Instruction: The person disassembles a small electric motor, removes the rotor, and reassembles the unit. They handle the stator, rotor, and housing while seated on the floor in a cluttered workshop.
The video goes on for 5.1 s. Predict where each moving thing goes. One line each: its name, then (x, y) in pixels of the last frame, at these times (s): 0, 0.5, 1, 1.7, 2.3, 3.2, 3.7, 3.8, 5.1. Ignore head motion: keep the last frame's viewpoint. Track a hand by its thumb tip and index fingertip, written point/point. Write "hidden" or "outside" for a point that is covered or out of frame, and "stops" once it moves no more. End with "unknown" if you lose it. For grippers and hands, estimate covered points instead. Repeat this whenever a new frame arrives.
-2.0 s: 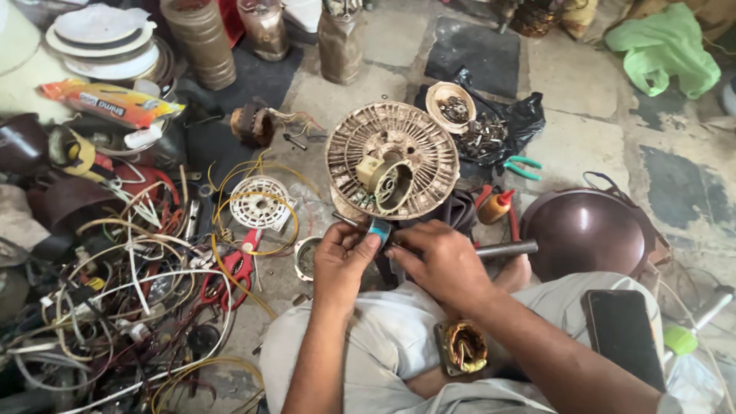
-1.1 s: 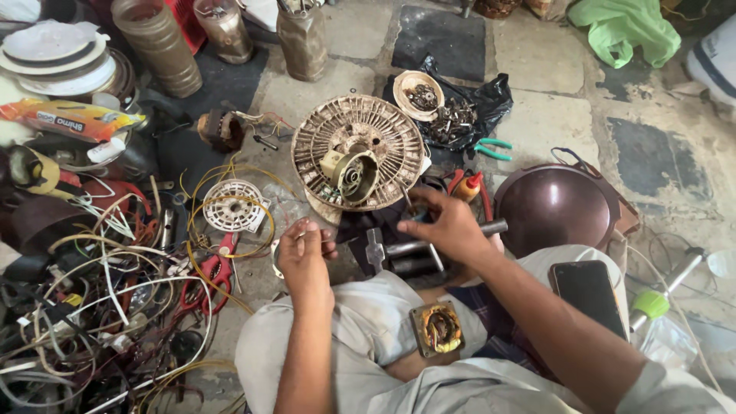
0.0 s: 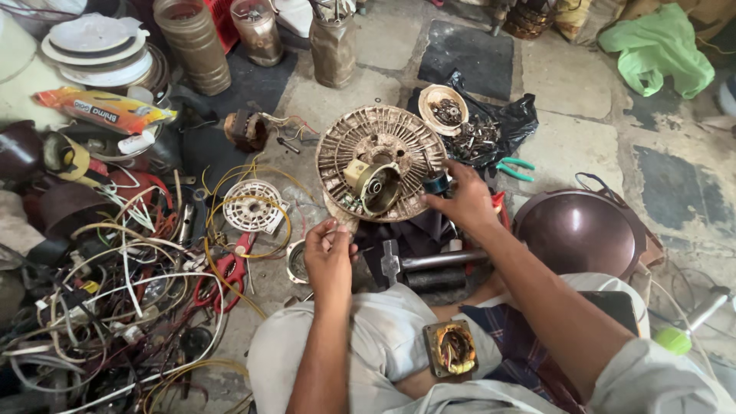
square stator with yellow windings: (451, 348) (449, 347) (460, 348) (422, 194) (360, 182) (360, 187) (363, 195) stops
motor housing cup with cream gearbox: (373, 185) (373, 185) (384, 182) (364, 175) (283, 137) (332, 149) stops
left hand: (343, 228)/(335, 223) (361, 228)/(353, 218) (364, 211)/(334, 177) (362, 164)/(340, 147) (233, 139)/(269, 111) (304, 135)/(305, 117) (320, 137)/(316, 120) (321, 136)/(317, 119) (339, 138)/(326, 118)
right hand: (425, 200)/(444, 163) (468, 349)/(441, 316) (465, 347)/(447, 326) (430, 195)/(436, 172) (373, 170)/(375, 150) (358, 169)/(350, 159) (357, 173)/(352, 166) (357, 174)/(352, 166) (355, 181)/(349, 171)

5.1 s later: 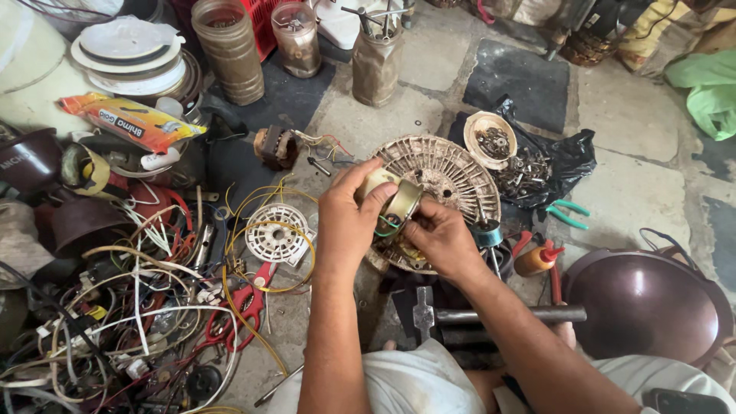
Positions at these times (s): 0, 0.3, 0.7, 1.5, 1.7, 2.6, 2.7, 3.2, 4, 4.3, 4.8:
square stator with yellow windings: (409, 248) (412, 246) (412, 244) (420, 233) (422, 234) (423, 236) (425, 232) (423, 219) (447, 238) (457, 228) (449, 239)
motor housing cup with cream gearbox: (392, 200) (386, 218) (387, 224) (383, 230) (384, 231) (397, 233) (401, 233) (392, 232) (407, 239) (416, 233) (411, 234)
left hand: (394, 184)/(380, 159) (392, 189)/(358, 175) (384, 198)/(348, 192) (359, 210)/(352, 204) (365, 230)/(366, 198) (400, 218)/(399, 204) (401, 206)/(394, 199) (375, 184)/(377, 186) (386, 185)/(396, 188) (368, 214)/(389, 205) (373, 208)/(383, 197)
right hand: (401, 224)/(395, 212) (402, 223)/(393, 213) (409, 224)/(403, 195) (406, 265)/(443, 206) (406, 265)/(442, 205) (412, 223)/(415, 208) (420, 224)/(430, 199) (432, 219)/(434, 191) (440, 284)/(446, 204) (452, 276)/(460, 189) (436, 291)/(461, 193)

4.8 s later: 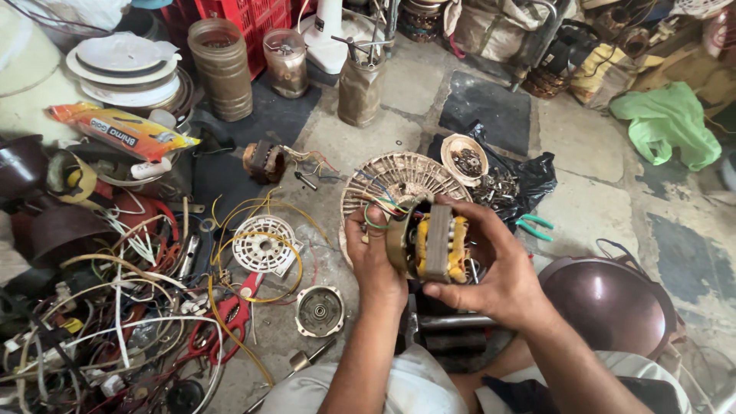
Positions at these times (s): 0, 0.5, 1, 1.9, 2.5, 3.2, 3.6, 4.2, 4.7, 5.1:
square stator with yellow windings: (440, 244) (445, 240) (435, 242) (441, 236) (455, 234) (476, 236) (479, 238) (456, 252) (461, 253) (450, 256)
motor housing cup with cream gearbox: (401, 243) (405, 241) (402, 243) (407, 237) (414, 237) (438, 259) (434, 258) (419, 263) stops
left hand: (369, 217)/(375, 208) (371, 201)/(385, 209) (377, 203)/(384, 206) (386, 203)/(392, 207) (385, 205)/(397, 203) (419, 222)/(435, 213) (406, 212)/(424, 211) (386, 211)/(398, 216) (376, 223)/(383, 220) (381, 222)/(387, 224)
right hand: (429, 291)/(448, 204) (468, 271)/(442, 217) (461, 273)/(434, 221) (468, 266)/(447, 203) (459, 267)/(460, 200) (481, 274)/(481, 200) (489, 282)/(482, 198) (445, 301)/(457, 193) (453, 298)/(465, 196) (442, 303)/(450, 202)

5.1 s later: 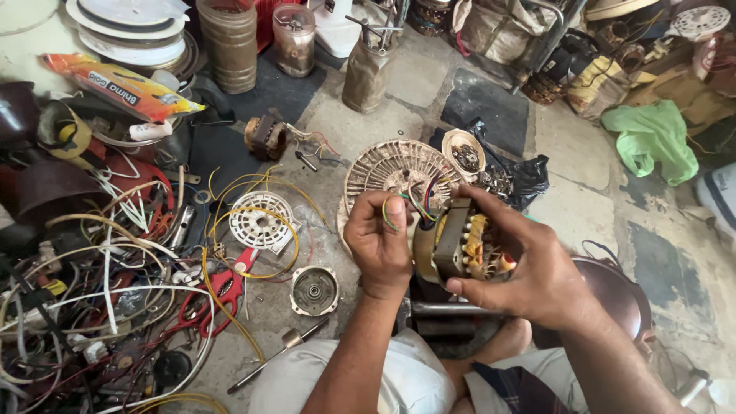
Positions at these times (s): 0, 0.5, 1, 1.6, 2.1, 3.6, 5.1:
rotor with blue band and steel shaft: hidden hidden hidden hidden (467, 239) (430, 212) (437, 209)
square stator with yellow windings: (466, 243) (465, 242) (460, 244) (429, 223) (407, 212) (412, 213) (428, 211)
motor housing cup with cream gearbox: (427, 248) (431, 250) (427, 248) (403, 222) (382, 207) (390, 215) (409, 228)
left hand: (399, 203)/(401, 207) (416, 201)/(405, 204) (406, 196)/(398, 202) (385, 205)/(423, 198) (349, 193)/(383, 176) (365, 198)/(401, 188) (388, 191)/(426, 191)
right hand: (455, 288)/(469, 190) (455, 286)/(463, 194) (448, 284)/(458, 194) (415, 249)/(444, 179) (481, 285)/(486, 266) (473, 198)/(471, 191) (472, 201)/(467, 177)

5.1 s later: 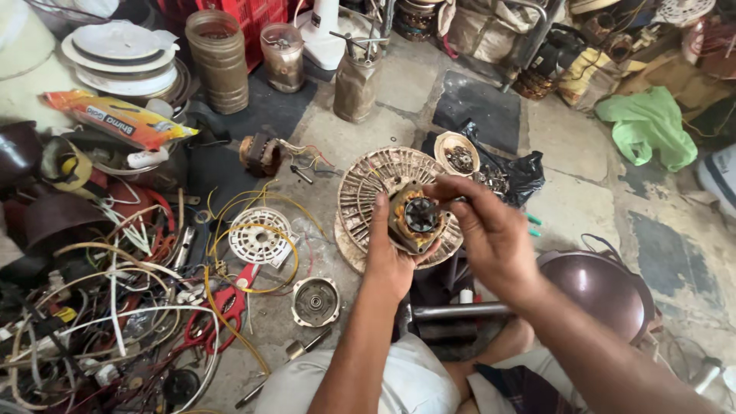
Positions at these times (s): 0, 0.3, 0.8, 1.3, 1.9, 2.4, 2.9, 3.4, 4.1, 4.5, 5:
rotor with blue band and steel shaft: (421, 214) (423, 213) (419, 212) (416, 210) (406, 211) (400, 212) (395, 219) (397, 208) (396, 199) (390, 196) (388, 206)
square stator with yellow windings: (416, 215) (419, 216) (416, 216) (414, 213) (403, 214) (397, 215) (396, 214) (396, 205) (396, 199) (390, 199) (391, 204)
motor housing cup with cream gearbox: (399, 233) (403, 234) (401, 235) (394, 226) (387, 215) (381, 202) (386, 193) (383, 190) (373, 202) (360, 199) (375, 215)
left hand: (375, 199)/(413, 196) (386, 202)/(415, 195) (387, 199)/(416, 196) (384, 201)/(392, 200) (375, 206)/(378, 204) (370, 201)/(392, 194) (361, 196)/(390, 196) (363, 201)/(390, 188) (365, 191)/(368, 186) (363, 191)/(356, 183) (356, 188)/(387, 187)
right hand: (452, 204)/(445, 181) (452, 201)/(455, 191) (444, 202)/(441, 186) (442, 188)/(451, 184) (438, 195)/(429, 188) (432, 196)/(423, 179) (413, 239)/(407, 228) (411, 206)/(413, 195) (427, 183)/(456, 182) (427, 181)/(455, 183) (422, 205)/(406, 184)

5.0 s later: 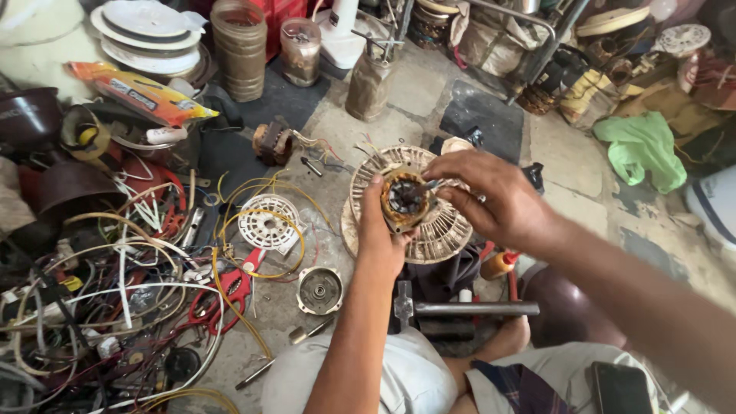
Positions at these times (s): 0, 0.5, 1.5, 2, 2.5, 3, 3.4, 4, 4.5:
rotor with blue band and steel shaft: (406, 197) (400, 198) (312, 186) (380, 191) (392, 194) (374, 184) (383, 189) (388, 185) (391, 184)
square stator with yellow windings: (405, 198) (401, 199) (313, 187) (379, 192) (391, 196) (371, 186) (382, 192) (386, 189) (389, 186)
motor housing cup with cream gearbox: (389, 207) (362, 204) (305, 198) (365, 198) (378, 202) (363, 206) (373, 210) (374, 201) (365, 191)
dark metal pipe: (444, 327) (444, 327) (433, 333) (438, 319) (447, 250) (434, 206) stops
left hand: (374, 179)/(402, 181) (370, 181)/(400, 178) (272, 180)/(304, 165) (346, 171)/(368, 168) (360, 172)/(385, 174) (338, 174)/(352, 173) (351, 180)/(367, 179) (353, 176)/(360, 179) (358, 174)/(355, 176)
right hand: (441, 196)/(428, 175) (419, 190)/(414, 180) (452, 346)/(445, 331) (461, 326)/(443, 281) (458, 269)/(454, 213) (440, 229)/(458, 201) (433, 181)/(431, 146) (416, 156)/(416, 148) (425, 153)/(444, 170)

